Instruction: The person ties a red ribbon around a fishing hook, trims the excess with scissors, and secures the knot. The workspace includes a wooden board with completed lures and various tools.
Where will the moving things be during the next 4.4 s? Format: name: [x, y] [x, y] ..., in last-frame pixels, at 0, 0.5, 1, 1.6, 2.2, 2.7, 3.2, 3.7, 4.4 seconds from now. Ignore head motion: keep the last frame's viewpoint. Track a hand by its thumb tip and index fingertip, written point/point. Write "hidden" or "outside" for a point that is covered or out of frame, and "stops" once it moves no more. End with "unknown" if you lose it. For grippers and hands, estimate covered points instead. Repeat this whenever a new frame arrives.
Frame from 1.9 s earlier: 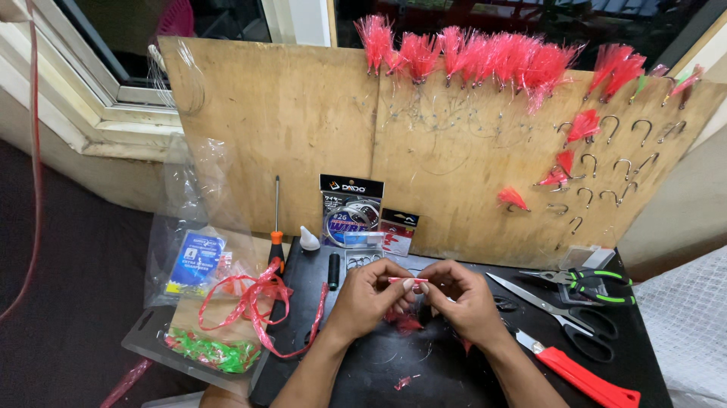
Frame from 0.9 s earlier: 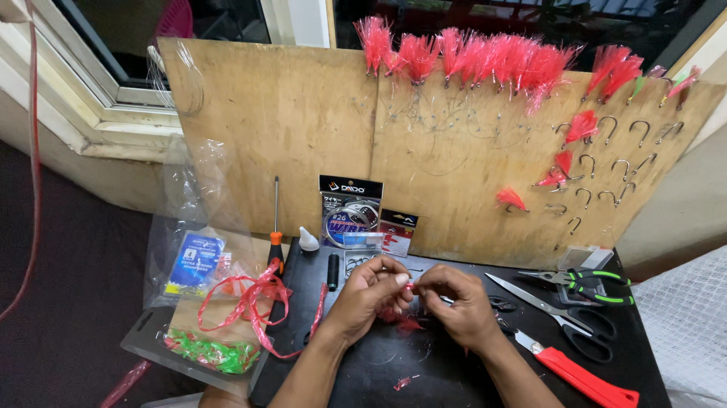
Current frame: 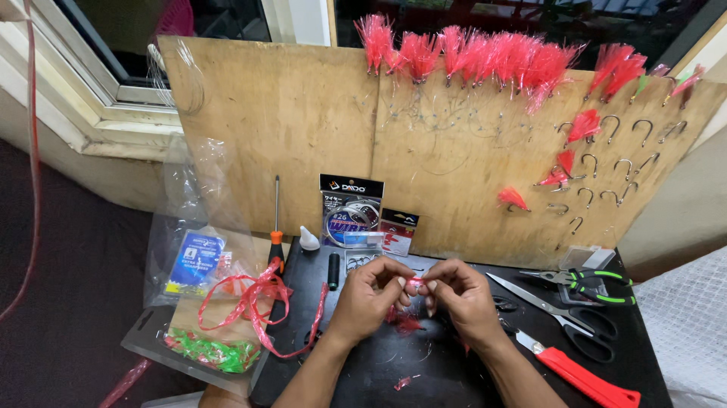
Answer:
left hand: [403, 279]/[411, 278] [402, 281]/[411, 277] [396, 286]/[415, 288] [397, 292]/[412, 295] [414, 290]/[410, 289] [414, 286]/[409, 290] [412, 285]/[403, 288] [414, 286]/[412, 269] [415, 286]/[409, 273]

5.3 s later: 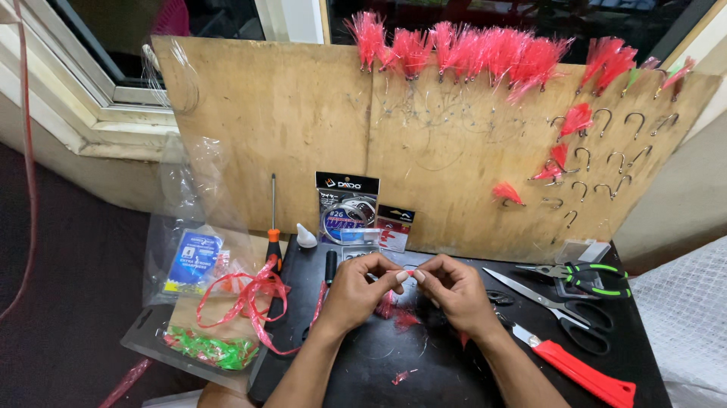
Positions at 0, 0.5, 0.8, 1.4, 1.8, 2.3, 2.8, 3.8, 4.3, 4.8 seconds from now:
short red ribbon piece: [409, 273] [411, 272] [405, 275] [410, 271] [405, 276] [399, 262] [396, 258] [404, 262] [396, 257] [404, 273]
metal fishing hook: [410, 265] [410, 265] [410, 265] [410, 265] [410, 265] [410, 265] [408, 268] [404, 273] [409, 270] [399, 281]
left hand: [406, 272]/[403, 280] [405, 270]/[404, 282] [411, 274]/[412, 276] [399, 270]/[398, 280] [413, 281]/[404, 253] [395, 264]/[395, 270] [393, 262]/[394, 260] [400, 265]/[400, 267] [393, 261]/[394, 264] [400, 274]/[402, 279]
right hand: [415, 274]/[420, 281] [418, 273]/[422, 282] [415, 276]/[418, 284] [425, 271]/[422, 276] [421, 274]/[423, 282] [435, 258]/[432, 259] [415, 266]/[415, 259] [406, 274]/[405, 272] [411, 271]/[409, 272] [416, 275]/[414, 278]

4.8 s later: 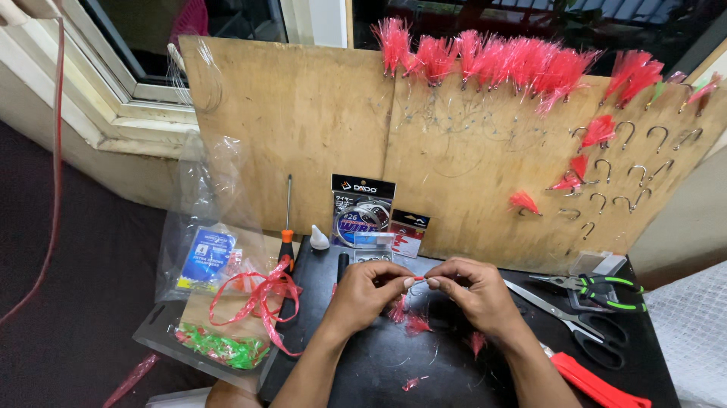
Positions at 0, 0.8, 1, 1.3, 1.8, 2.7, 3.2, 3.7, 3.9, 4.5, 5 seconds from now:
metal fishing hook: [412, 287] [412, 288] [414, 289] [415, 293] [414, 298] [411, 293] [409, 294] [410, 295] [410, 296] [406, 300] [411, 296]
right hand: [430, 281]/[427, 283] [430, 280]/[427, 283] [428, 281]/[427, 284] [428, 285]/[426, 288] [426, 294]/[427, 297] [425, 285]/[428, 289] [423, 287]/[426, 291] [418, 293]/[420, 288] [418, 289]/[423, 292] stops

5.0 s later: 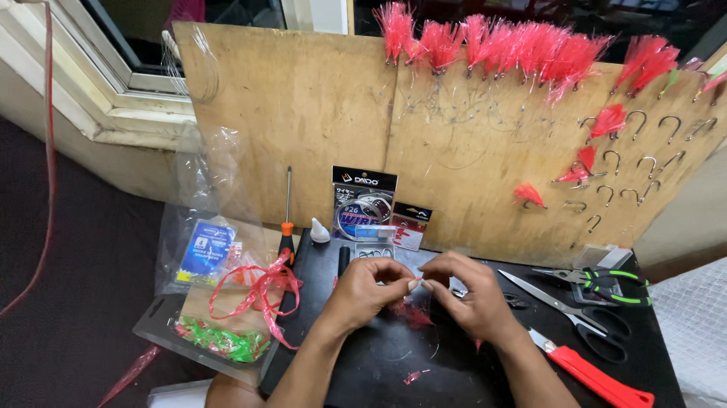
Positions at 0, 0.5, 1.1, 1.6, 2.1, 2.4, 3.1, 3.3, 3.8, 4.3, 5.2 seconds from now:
left hand: [418, 280]/[414, 286] [422, 279]/[414, 281] [421, 271]/[413, 273] [419, 272]/[414, 273] [423, 273]/[417, 271] [419, 270]/[419, 271] [421, 272]/[418, 265] [416, 270]/[413, 274] [414, 273]/[411, 273] [421, 284]/[413, 283] [419, 283]/[413, 281]
right hand: [425, 283]/[422, 275] [425, 277]/[428, 283] [429, 271]/[431, 276] [427, 272]/[430, 278] [427, 272]/[431, 278] [426, 273]/[429, 279] [426, 272]/[430, 278] [427, 272]/[430, 279] [428, 276]/[426, 265] [423, 286]/[424, 283] [423, 281]/[431, 289]

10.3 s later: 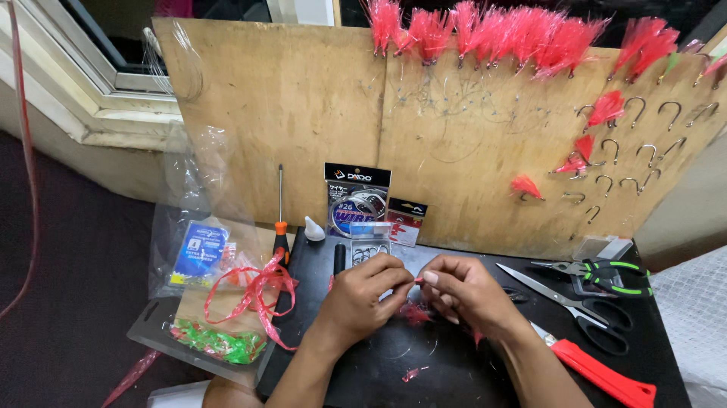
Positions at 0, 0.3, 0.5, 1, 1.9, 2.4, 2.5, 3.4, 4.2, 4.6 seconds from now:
right hand: [425, 274]/[427, 286] [421, 272]/[421, 281] [415, 286]/[415, 278] [419, 288]/[421, 284] [427, 283]/[427, 266] [420, 274]/[425, 283] [421, 272]/[425, 283] [422, 287]/[424, 283] [424, 285]/[437, 291] [422, 289]/[422, 264]

